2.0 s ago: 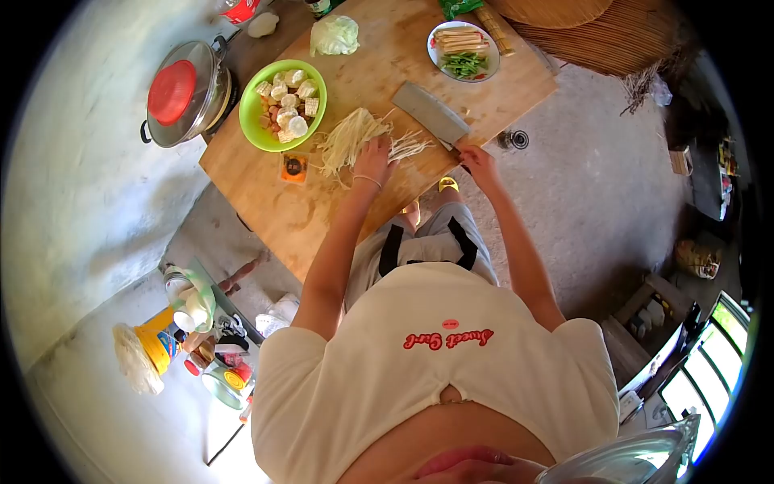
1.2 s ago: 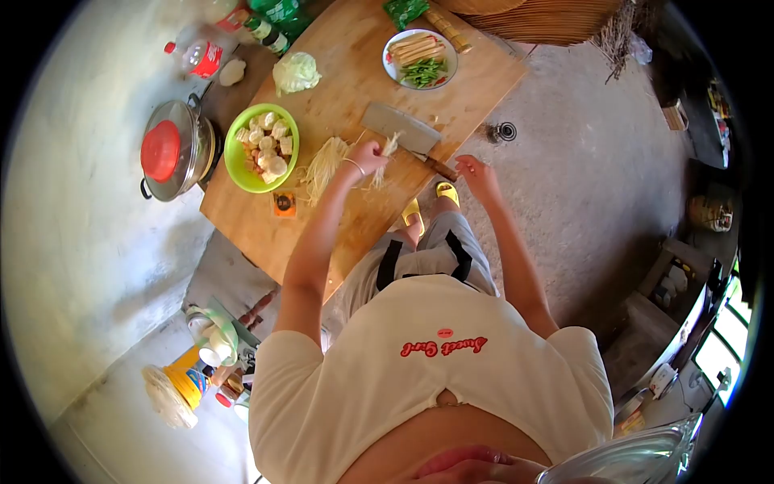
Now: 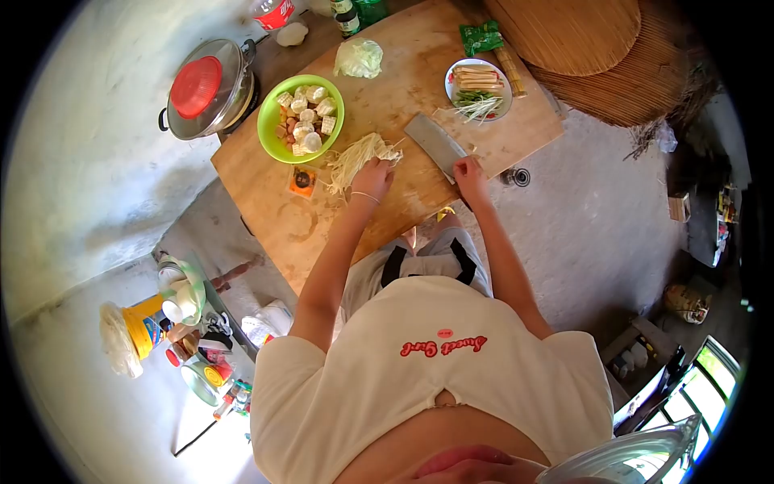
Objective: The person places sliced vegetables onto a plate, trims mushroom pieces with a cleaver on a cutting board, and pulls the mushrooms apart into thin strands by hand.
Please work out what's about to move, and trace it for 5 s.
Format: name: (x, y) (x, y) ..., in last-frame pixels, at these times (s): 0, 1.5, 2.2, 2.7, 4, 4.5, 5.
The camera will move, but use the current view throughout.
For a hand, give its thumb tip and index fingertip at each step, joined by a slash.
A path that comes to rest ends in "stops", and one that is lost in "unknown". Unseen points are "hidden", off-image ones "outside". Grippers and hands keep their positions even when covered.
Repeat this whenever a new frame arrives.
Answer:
bunch of enoki mushrooms: (356, 159) (356, 159) (356, 159) (378, 152) (370, 141) (333, 134) (323, 154)
left hand: (387, 169)/(382, 163) (439, 87)/(437, 81) (357, 179)/(355, 174) (372, 140)/(361, 133) (376, 142)/(368, 130) (345, 130)/(347, 126) (322, 152)/(322, 150)
right hand: (452, 163)/(454, 161) (504, 193)/(501, 189) (502, 97)/(501, 95) (473, 135)/(472, 131) (455, 189)/(463, 177) (453, 190)/(460, 177) (451, 191)/(460, 182)

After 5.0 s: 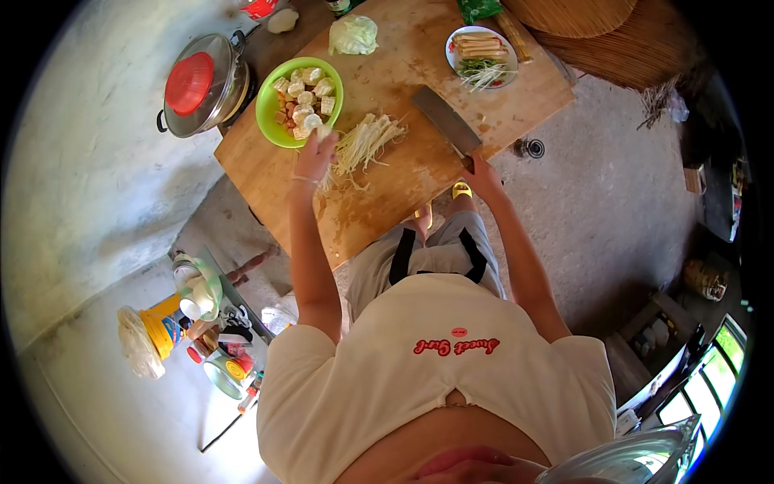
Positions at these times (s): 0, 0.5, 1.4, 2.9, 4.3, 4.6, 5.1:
steel cleaver with wooden handle: (450, 125) (454, 128) (450, 131) (450, 128) (466, 141) (458, 149) (453, 141)
bunch of enoki mushrooms: (325, 137) (343, 135) (348, 131) (313, 130) (422, 142) (421, 148) (423, 150)
left hand: (322, 133)/(323, 132) (363, 129)/(347, 120) (347, 134)/(343, 125) (326, 121)/(315, 115) (433, 142)/(429, 126) stops
right hand: (462, 166)/(471, 156) (465, 168)/(473, 157) (459, 171)/(467, 159) (461, 170)/(468, 156) (482, 188)/(491, 176) (473, 178)/(483, 171) (475, 171)/(482, 162)

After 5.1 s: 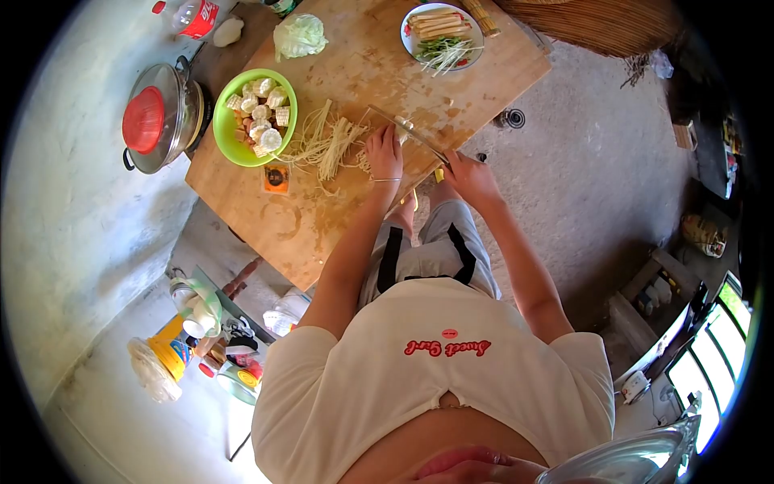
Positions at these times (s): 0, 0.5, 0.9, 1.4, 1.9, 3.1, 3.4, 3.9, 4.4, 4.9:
steel cleaver with wooden handle: (416, 136) (415, 129) (397, 120) (406, 107) (436, 95) (424, 112) stops
bunch of enoki mushrooms: (394, 138) (396, 136) (392, 138) (394, 133) (394, 134) (386, 150) (382, 153) (366, 159) (357, 158) (350, 164)
enoki root ends: (406, 123) (406, 123) (406, 123) (431, 111) (456, 99) stops
left hand: (395, 134)/(391, 122) (395, 133)/(389, 121) (394, 133)/(391, 121) (394, 132)/(390, 119) (399, 143)/(384, 125) (386, 147)/(377, 131) (380, 143)/(374, 130) (363, 149)/(368, 143) (350, 148)/(359, 142) (349, 155)/(357, 150)
right hand: (445, 165)/(451, 154) (445, 152)/(448, 144) (433, 144)/(434, 140) (432, 133)/(439, 128) (462, 127)/(465, 113) (389, 137)/(396, 135) (389, 140)/(388, 128) (375, 139)/(375, 134) (372, 156)/(372, 153) (430, 106)/(431, 105)

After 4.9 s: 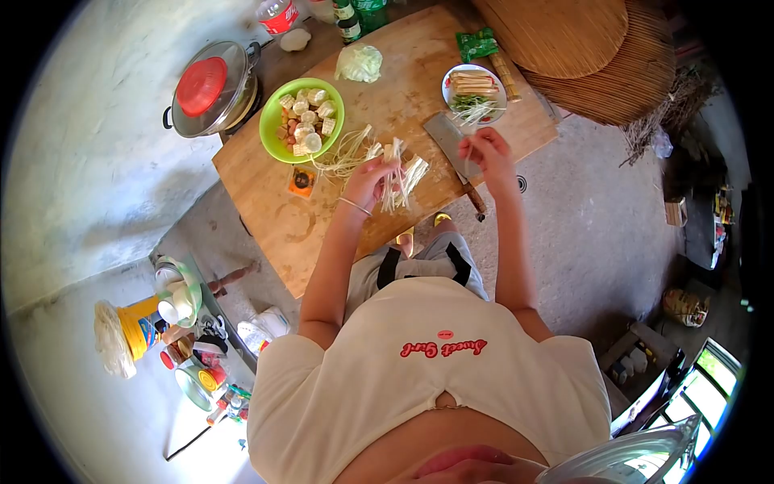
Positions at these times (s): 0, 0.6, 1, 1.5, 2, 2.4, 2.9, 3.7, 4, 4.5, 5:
bunch of enoki mushrooms: (392, 169) (386, 165) (386, 165) (379, 162) stops
left hand: (394, 161)/(399, 160) (392, 157)/(391, 153) (396, 166)/(391, 154) (383, 157)/(385, 152) (384, 160)/(386, 148) (387, 162)/(388, 156) (379, 164)/(382, 161) (377, 164)/(381, 169) (376, 160)/(385, 157) (382, 160)/(388, 157) (383, 163)/(389, 163)
right hand: (465, 137)/(465, 137) (407, 177)/(406, 172) (415, 166)/(414, 168) (472, 127)/(467, 121) (398, 163)/(394, 158) (406, 161)/(404, 169) (454, 135)/(448, 141) (421, 153)/(416, 161) (404, 157)/(402, 166) (393, 169)/(395, 166) (427, 141)/(421, 148)

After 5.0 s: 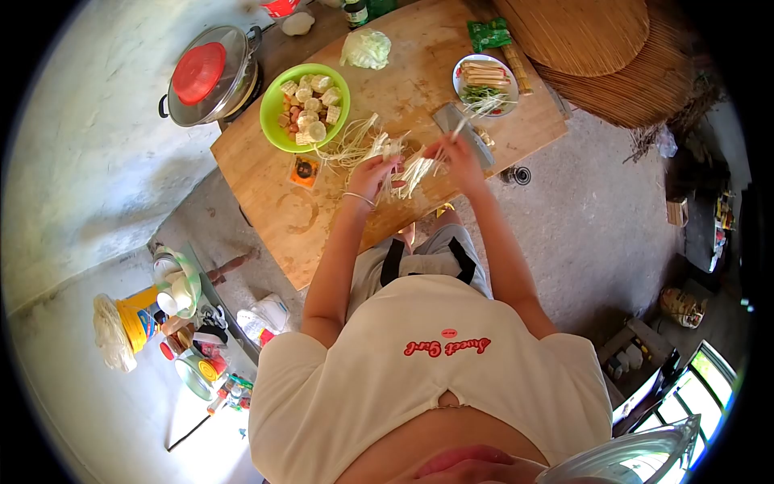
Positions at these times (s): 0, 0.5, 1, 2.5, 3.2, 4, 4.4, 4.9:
right hand: (440, 135)/(433, 142) (402, 156)/(398, 153) (416, 152)/(414, 151) (442, 125)/(432, 126) (424, 151)/(416, 152) (510, 86)/(502, 89) (427, 149)/(418, 136) (411, 164)/(408, 165)

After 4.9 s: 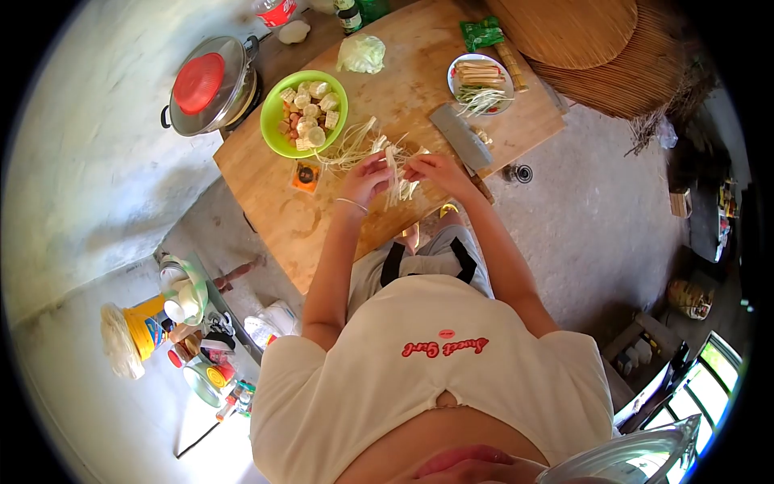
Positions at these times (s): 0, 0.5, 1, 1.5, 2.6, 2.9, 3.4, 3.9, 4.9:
left hand: (388, 168)/(391, 153) (390, 168)/(391, 159) (389, 164)/(388, 155) (388, 169)/(389, 161) (389, 171)/(387, 159) (392, 170)/(393, 161) (386, 169)/(392, 167) (394, 171)/(397, 163) (399, 174)/(401, 166)
right hand: (408, 165)/(405, 166) (427, 150)/(422, 155) (402, 175)/(400, 174) (433, 148)/(429, 151) (446, 136)/(440, 138) (405, 176)/(403, 179) (461, 135)/(455, 138) (410, 173)/(406, 177) (442, 163)/(446, 163)

